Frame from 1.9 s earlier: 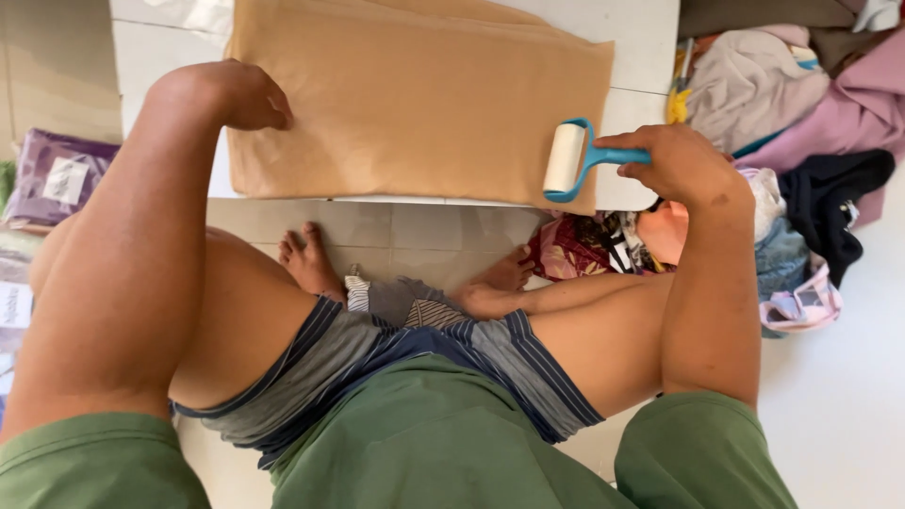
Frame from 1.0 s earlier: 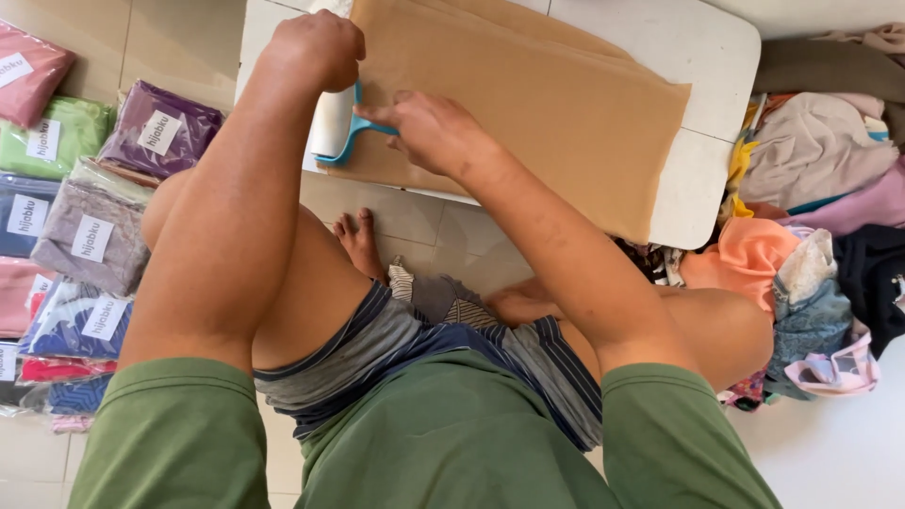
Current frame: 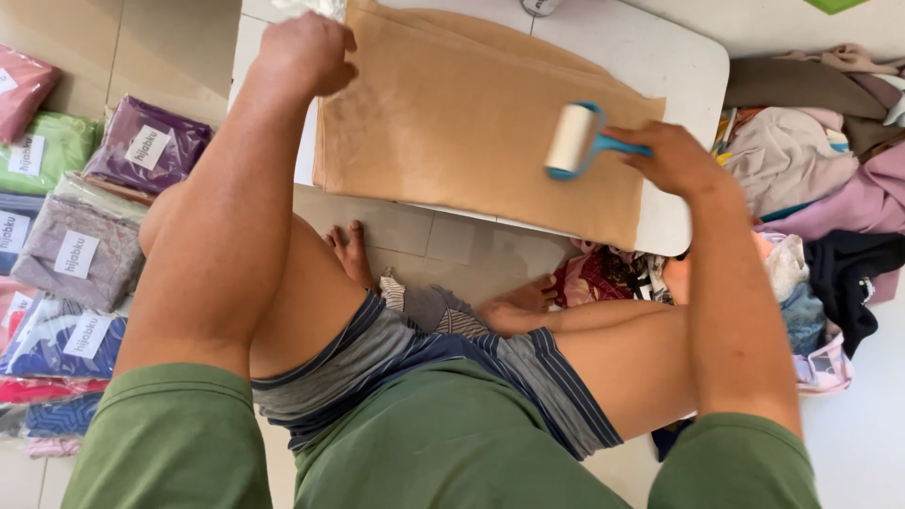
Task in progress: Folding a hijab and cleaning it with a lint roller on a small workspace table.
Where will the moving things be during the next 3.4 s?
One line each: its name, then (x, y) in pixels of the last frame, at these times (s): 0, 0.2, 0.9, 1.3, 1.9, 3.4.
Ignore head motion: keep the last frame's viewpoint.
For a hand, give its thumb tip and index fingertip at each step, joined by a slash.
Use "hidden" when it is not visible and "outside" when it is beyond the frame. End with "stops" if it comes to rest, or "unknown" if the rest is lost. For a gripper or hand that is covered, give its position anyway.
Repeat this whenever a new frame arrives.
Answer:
blue lint roller: (583, 141) (457, 95) (544, 90) (641, 120) (381, 36) (660, 122)
left hand: (342, 77)/(345, 55) (338, 58)/(338, 38) (335, 109)/(328, 92) (331, 101)/(318, 88) (347, 117)/(350, 109) (375, 118)/(373, 83)
right hand: (624, 163)/(603, 133) (500, 116)/(477, 85) (596, 102)/(565, 74) (688, 132)/(665, 108) (433, 49)/(398, 21) (672, 150)/(686, 136)

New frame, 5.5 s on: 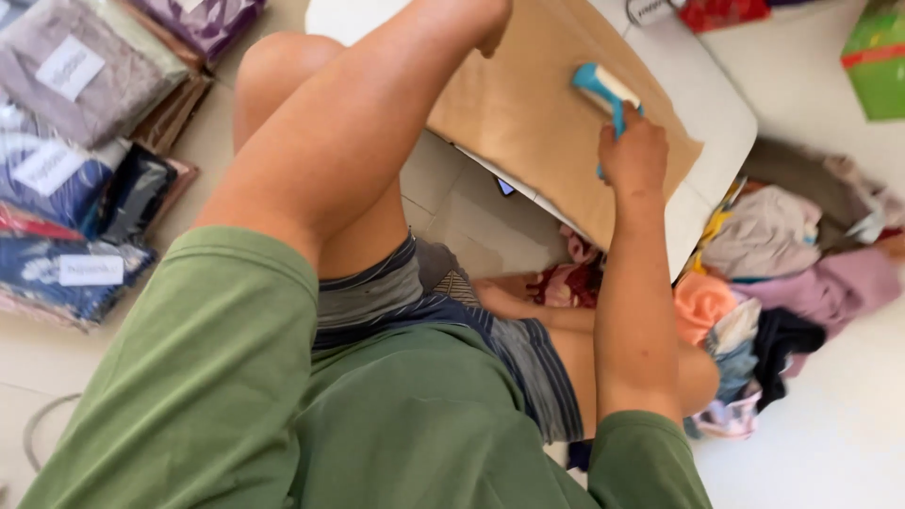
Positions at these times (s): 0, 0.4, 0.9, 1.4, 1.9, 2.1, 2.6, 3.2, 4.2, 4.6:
tan hijab: hidden (506, 88) (501, 90) (505, 102) (514, 98) (527, 88) (507, 93) (499, 112) (512, 125) (512, 120)
blue lint roller: (608, 96) (569, 52) (513, 170) (564, 86) (491, 175) (487, 132) (527, 20) (516, 45) (479, 20) (457, 70)
right hand: (608, 128)/(623, 108) (574, 89)/(592, 65) (540, 180)/(549, 166) (574, 108)/(589, 90) (514, 212)/(525, 187) (506, 169)/(522, 146) (534, 55)/(552, 40) (515, 91)/(534, 69) (453, 71)/(487, 46) (433, 122)/(466, 90)

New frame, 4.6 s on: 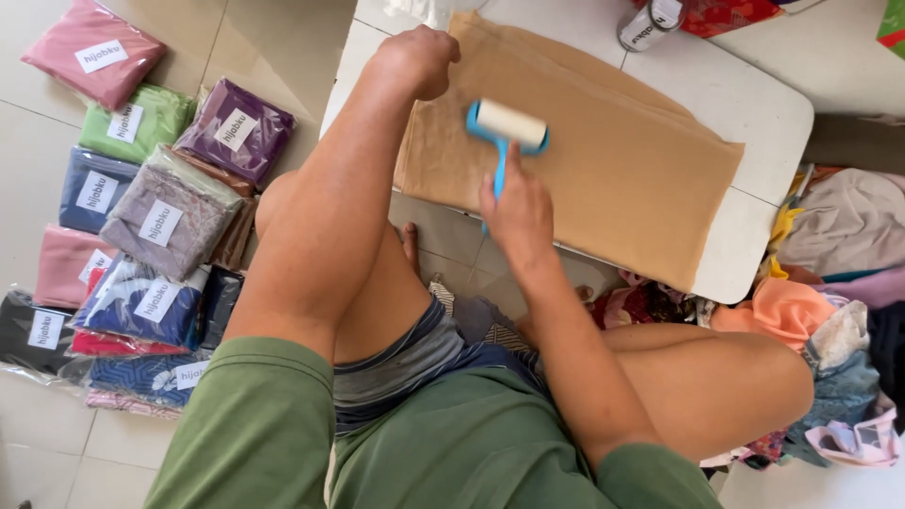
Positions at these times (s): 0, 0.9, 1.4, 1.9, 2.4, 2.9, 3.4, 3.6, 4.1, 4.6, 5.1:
tan hijab: (568, 153) (584, 155) (590, 150) (536, 181) (582, 141) (580, 160) (606, 131) (634, 127) (632, 202) (589, 164) (607, 150)
blue lint roller: (506, 133) (493, 44) (478, 213) outside outside outside outside outside outside outside hidden
left hand: (418, 80)/(452, 58) (431, 73)/(438, 48) (439, 80)/(457, 56) (452, 128)/(456, 108) (450, 209)/(484, 147) (450, 181)/(454, 171) (478, 106)/(480, 95) (486, 81)/(491, 68) (488, 62)/(480, 33) (466, 10)/outside (448, 104)/(406, 113)
right hand: (493, 178)/(519, 141) (475, 85)/(497, 55) (477, 258)/(486, 213) outside (892, 87)/outside (614, 274)/(615, 227) (683, 227)/(678, 209) (742, 225)/(739, 209) (851, 222)/(861, 215) (763, 158)/(779, 132) (630, 213)/(633, 193)

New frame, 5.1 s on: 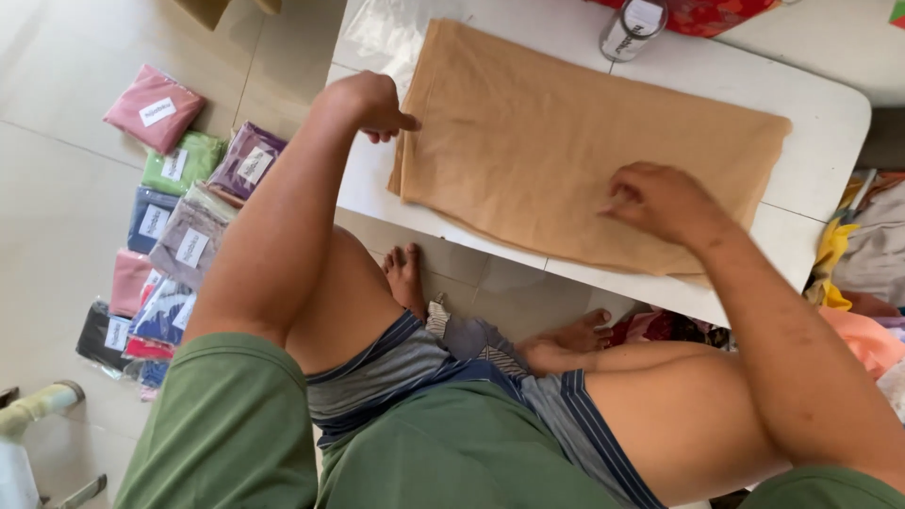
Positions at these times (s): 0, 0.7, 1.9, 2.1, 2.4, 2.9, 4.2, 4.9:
tan hijab: (583, 153) (594, 140) (576, 134) (588, 138) (592, 142) (601, 153) (620, 147) (620, 147)
clear plastic bag: (389, 31) (389, 31) (389, 31) (389, 31) (389, 31) (389, 31) (389, 31) (416, 18)
left hand: (419, 128)/(382, 141) (418, 174)/(420, 153) (416, 169)/(416, 152) (438, 172)/(420, 166) (428, 170)/(418, 170) (390, 171)/(394, 152) (415, 149)/(413, 148) (400, 59)/(400, 28)
right hand: (611, 215)/(617, 194) (490, 232)/(492, 207) (448, 204)/(450, 184) (447, 199)/(455, 182) (450, 187)/(452, 182) (454, 191)/(455, 186) (635, 219)/(636, 189) (669, 220)/(676, 184)

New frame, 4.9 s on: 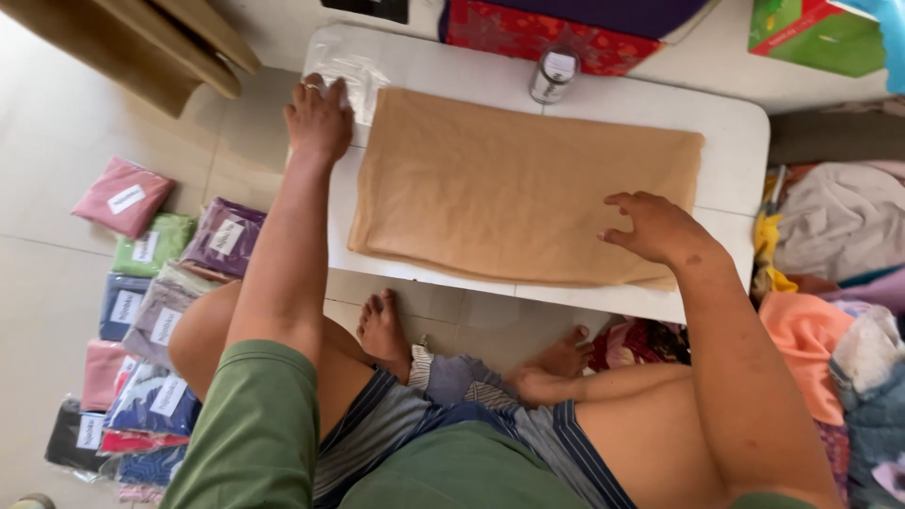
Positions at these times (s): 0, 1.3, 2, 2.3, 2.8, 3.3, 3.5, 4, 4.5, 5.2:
tan hijab: (526, 191) (533, 180) (533, 181) (575, 186) (584, 197) (556, 184) (553, 182) (556, 186) (569, 188) (546, 183)
blue lint roller: (870, 21) (652, 218) (658, 172) (655, 153) (645, 153) (639, 158) stops
clear plastic bag: (346, 73) (367, 66) stops
left hand: (340, 109)/(336, 81) (413, 193)/(412, 170) (630, 276)/(640, 246) (645, 248)/(642, 246) (634, 246)/(637, 232) (637, 242)/(635, 241) (638, 240)/(635, 239) (645, 242)/(645, 237) (656, 250)/(661, 241) (630, 234)/(653, 221)
right hand: (608, 236)/(610, 202) (681, 226)/(689, 212) (676, 204)/(683, 171) (670, 210)/(685, 159) (662, 213)/(679, 158) (641, 254)/(660, 237) (655, 250)/(661, 246) (670, 258)/(667, 239) (653, 261)/(663, 249) (675, 271)/(665, 253)

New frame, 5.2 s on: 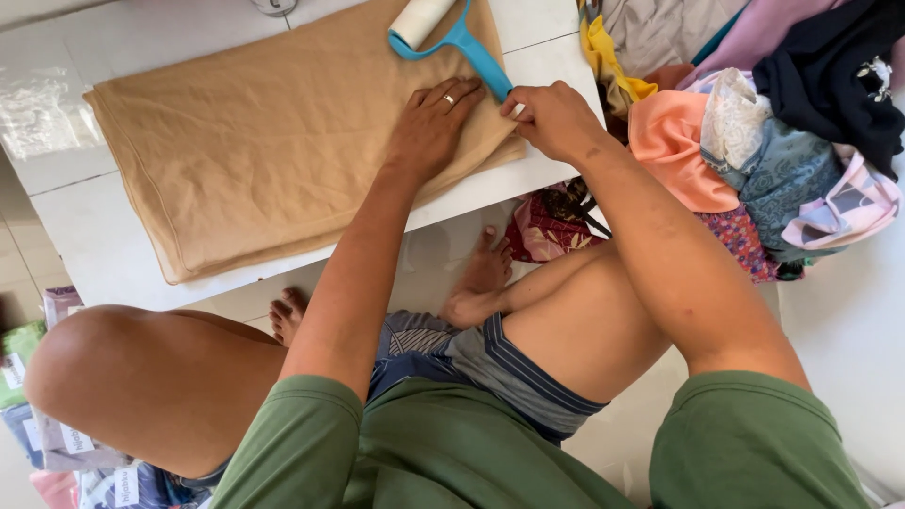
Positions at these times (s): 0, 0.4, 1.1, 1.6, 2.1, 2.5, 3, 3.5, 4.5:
tan hijab: (297, 134) (289, 137) (287, 142) (288, 136) (286, 139) (286, 142) (289, 143) (277, 140) (328, 126)
blue lint roller: (438, 28) (438, 28) (438, 28) (438, 28) (438, 28) (438, 28) (438, 28) (438, 28) (511, 134)
left hand: (464, 117)/(479, 88) (465, 118)/(477, 88) (461, 118)/(472, 88) (458, 118)/(472, 86) (457, 117)/(472, 83) (457, 117)/(470, 81) (459, 118)/(471, 80) (513, 175)/(515, 125) (264, 200)/(252, 176)
right hand: (527, 128)/(508, 116) (520, 146)/(516, 113) (513, 129)/(514, 116) (525, 127)/(527, 120) (532, 129)/(518, 114) (529, 129)/(527, 123) (535, 140)/(534, 134) (508, 43)/(523, 25) (537, 137)/(528, 118)

